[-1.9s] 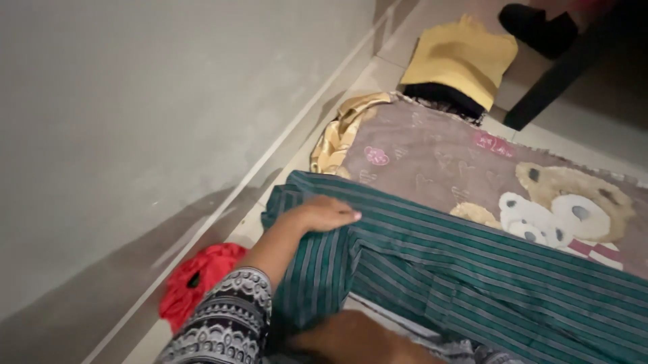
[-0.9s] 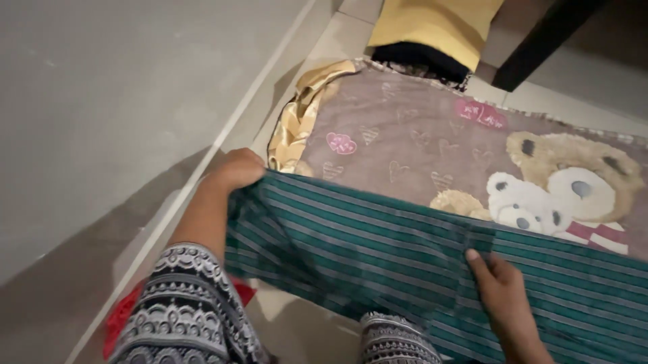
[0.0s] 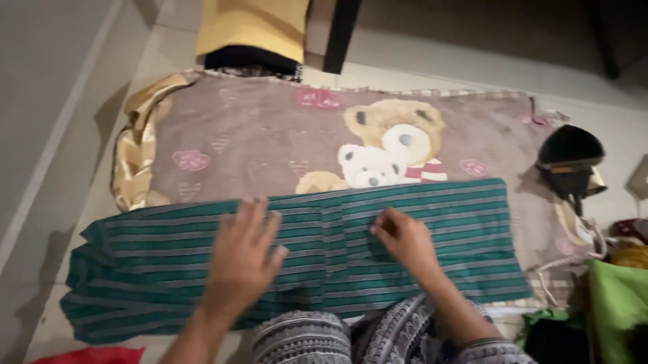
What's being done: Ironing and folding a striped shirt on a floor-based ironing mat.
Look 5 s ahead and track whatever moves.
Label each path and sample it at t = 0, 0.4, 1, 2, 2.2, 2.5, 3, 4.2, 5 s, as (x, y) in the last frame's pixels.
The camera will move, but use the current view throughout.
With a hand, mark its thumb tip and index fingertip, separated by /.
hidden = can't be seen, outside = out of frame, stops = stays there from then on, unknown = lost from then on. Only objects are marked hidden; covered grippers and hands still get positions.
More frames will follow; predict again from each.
clothes iron: (570, 165) (570, 165) (565, 167) (411, 229) (419, 219) (482, 214) (399, 221) (168, 298) (237, 253)
left hand: (283, 250)/(274, 213) (334, 292)/(333, 246) (328, 274)/(336, 251) (333, 252)/(330, 217) (339, 258)/(332, 220) (339, 257)/(331, 218) (349, 307)/(342, 277) (223, 315)/(226, 315) (234, 299)/(186, 277)
right hand: (376, 225)/(384, 220) (454, 266)/(467, 263) (592, 183)/(589, 189) (412, 243)/(418, 220) (417, 221)/(428, 207) (475, 204)/(490, 195) (396, 199)/(405, 180) (153, 276)/(180, 250) (229, 248)/(248, 225)

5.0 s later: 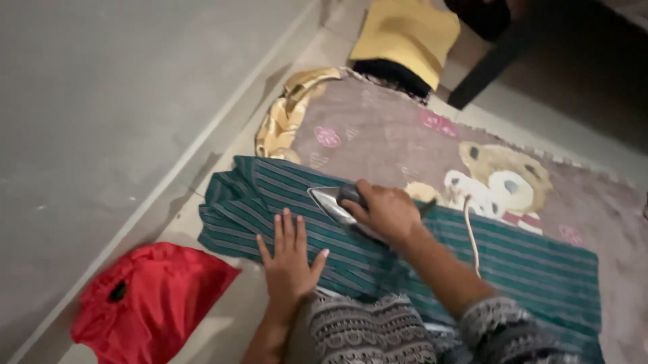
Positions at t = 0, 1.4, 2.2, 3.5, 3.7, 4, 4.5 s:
green striped shirt: (400, 258) (400, 258) (400, 258) (373, 252) (380, 250) (420, 228) (445, 224)
clothes iron: (354, 209) (571, 295) (509, 324) outside stops
left hand: (326, 250)/(299, 216) (315, 255)/(288, 220) (312, 257)/(286, 222) (303, 253)/(278, 219) (309, 254)/(284, 218) (325, 256)/(302, 224) (287, 265)/(300, 270)
right hand: (346, 204)/(363, 193) (577, 281)/(602, 288) (515, 336)/(512, 306) (558, 313)/(580, 318) (578, 300)/(584, 295) outside (449, 250)/(464, 216)

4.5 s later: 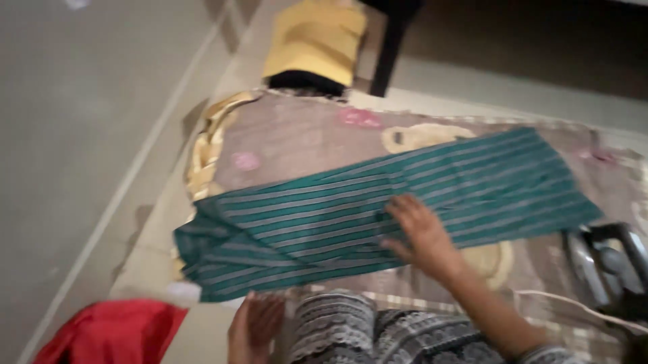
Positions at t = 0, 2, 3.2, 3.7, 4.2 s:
green striped shirt: (375, 217) (375, 217) (388, 199) (347, 216) (334, 216)
left hand: (250, 295)/(266, 296) (236, 241)/(207, 219) (481, 238)/(456, 187) (478, 262)/(466, 235) (373, 268)/(360, 256)
right hand: (389, 240)/(394, 204) (492, 247)/(512, 248) (532, 176)/(539, 172) (406, 226)/(406, 199) (405, 234)/(405, 206)

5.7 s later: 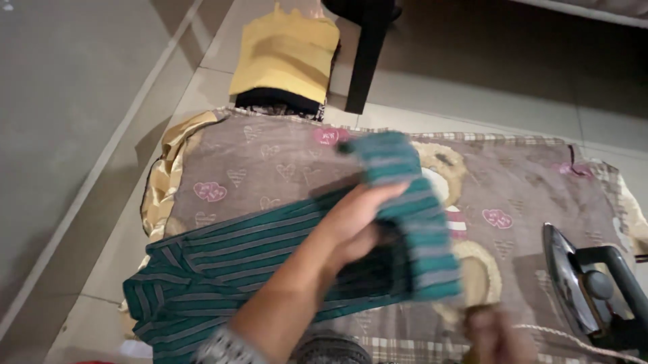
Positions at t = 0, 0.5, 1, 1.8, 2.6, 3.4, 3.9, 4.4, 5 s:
green striped shirt: (299, 263) (319, 246) (297, 260) (306, 264) (292, 252) (296, 242) (221, 283) (298, 232) (342, 226)
left hand: (402, 186)/(416, 180) (462, 179)/(463, 163) (319, 246)/(318, 226) (332, 245)/(321, 216) (361, 269)/(345, 230) (316, 269)/(326, 246) unknown
right hand: (482, 301)/(474, 303) (383, 244)/(390, 210) (388, 280)/(393, 267) (421, 302)/(424, 280) (378, 190)/(392, 160) (299, 239)/(304, 201) (222, 285)/(230, 246) (330, 214)/(341, 205) (350, 303)/(320, 272)

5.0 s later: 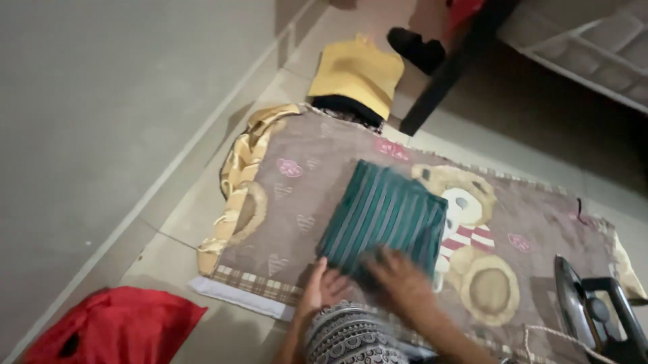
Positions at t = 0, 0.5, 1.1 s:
green striped shirt: (385, 224) (381, 235) (371, 238)
clothes iron: (592, 308) (592, 308) (592, 322)
left hand: (323, 262)/(329, 262) (323, 251)/(316, 247) (312, 261)/(303, 245)
right hand: (390, 284)/(372, 251) (395, 252)/(411, 226) (577, 301)/(618, 290)

